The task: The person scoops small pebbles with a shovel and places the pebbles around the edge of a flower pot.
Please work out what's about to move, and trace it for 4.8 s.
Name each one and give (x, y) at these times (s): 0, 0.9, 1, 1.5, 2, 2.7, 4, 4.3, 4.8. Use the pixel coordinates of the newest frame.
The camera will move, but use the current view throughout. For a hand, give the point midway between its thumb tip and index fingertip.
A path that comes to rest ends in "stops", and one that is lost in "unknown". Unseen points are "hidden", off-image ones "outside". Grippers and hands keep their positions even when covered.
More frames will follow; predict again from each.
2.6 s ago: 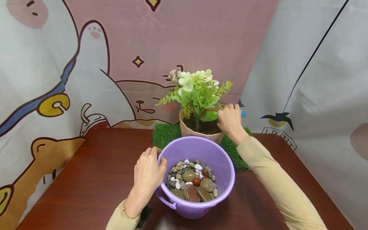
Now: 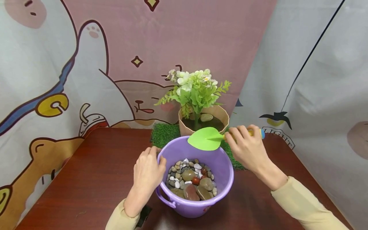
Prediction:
green toy shovel with yellow and blue handle: (219, 137) (205, 155) (204, 155) (204, 157) (203, 160) (198, 164) (192, 164) (195, 162) (208, 151)
round olive-brown stone: (188, 174) (188, 174) (188, 174) (188, 174) (186, 176) (183, 179) (169, 179) (171, 177) (183, 160)
right hand: (233, 134) (216, 148) (215, 149) (212, 150) (212, 150) (206, 156) (201, 159) (204, 157) (219, 147)

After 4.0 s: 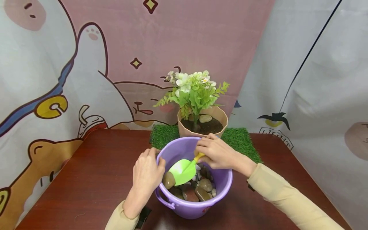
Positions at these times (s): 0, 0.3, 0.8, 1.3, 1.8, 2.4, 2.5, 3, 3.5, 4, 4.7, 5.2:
green toy shovel with yellow and blue handle: (191, 165) (194, 163) (207, 151) (223, 134) (232, 123) (231, 119) (231, 118) (231, 116) (235, 123) (222, 143) (205, 162) (204, 166)
round olive-brown stone: (168, 180) (170, 178) (182, 161) (198, 135) (209, 119) (209, 118) (207, 119) (200, 130) stops
right hand: (200, 160) (203, 158) (218, 148) (235, 133) (243, 123) (243, 119) (244, 117) (245, 116) (251, 122) (238, 140) (219, 156) (215, 158)

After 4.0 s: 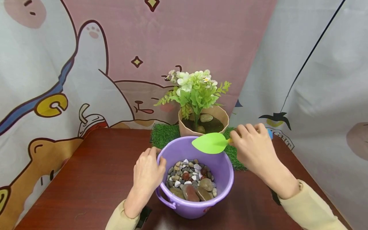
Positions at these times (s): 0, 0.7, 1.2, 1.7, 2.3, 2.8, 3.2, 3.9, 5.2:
green toy shovel with yellow and blue handle: (223, 142) (206, 161) (205, 166) (201, 168) (201, 169) (201, 170) (201, 170) (193, 169) (199, 160)
small glossy red pebble: (186, 176) (186, 176) (186, 176) (183, 177) (182, 178) (182, 178) (182, 178) (173, 182) (171, 189)
right hand: (240, 140) (220, 156) (216, 158) (215, 162) (214, 161) (216, 165) (216, 164) (205, 163) (210, 156)

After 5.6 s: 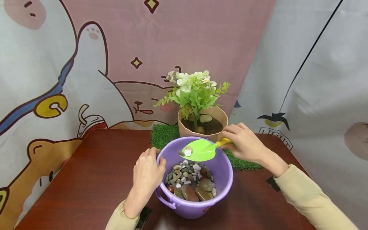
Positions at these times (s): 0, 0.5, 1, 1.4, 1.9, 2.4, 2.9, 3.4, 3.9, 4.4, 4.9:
green toy shovel with yellow and blue handle: (212, 147) (230, 132) (240, 123) (241, 118) (239, 113) (239, 112) (239, 118) (229, 128) (208, 157) (202, 165) (202, 166)
small bunch of white, tan and gray pebbles: (187, 152) (205, 133) (216, 121) (219, 117) (220, 115) (205, 131) stops
right hand: (224, 145) (243, 132) (253, 124) (255, 119) (253, 112) (254, 111) (255, 115) (246, 122) (219, 146) (210, 156) (211, 156)

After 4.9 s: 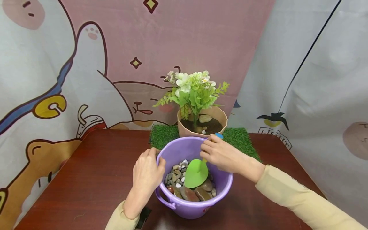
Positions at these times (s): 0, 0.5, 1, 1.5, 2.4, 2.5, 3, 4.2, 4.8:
green toy shovel with yellow and blue handle: (201, 166) (198, 166) (200, 166) (199, 170) (197, 175) (197, 174) (194, 171) (219, 145) (236, 130)
large reddish-brown stone: (189, 194) (189, 194) (189, 194) (188, 195) (185, 195) (185, 195) (180, 191) (198, 152) (212, 128)
right hand: (211, 156) (209, 155) (208, 156) (204, 160) (205, 165) (204, 166) (202, 164) (231, 143) (248, 129)

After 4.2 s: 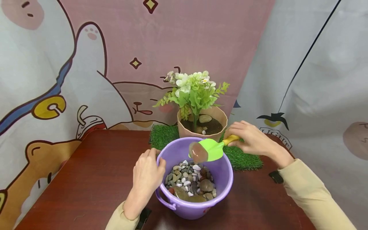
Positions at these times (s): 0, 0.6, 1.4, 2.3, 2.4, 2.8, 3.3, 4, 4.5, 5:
green toy shovel with yellow and blue handle: (220, 146) (236, 130) (241, 123) (240, 120) (241, 118) (243, 116) (239, 125) (220, 137) (209, 152) (205, 157)
large reddish-brown stone: (198, 153) (212, 128) (220, 119) (217, 117) (213, 119) (207, 126) stops
right hand: (231, 144) (248, 129) (253, 124) (254, 120) (255, 118) (257, 117) (257, 123) (237, 131) (220, 146) (215, 151)

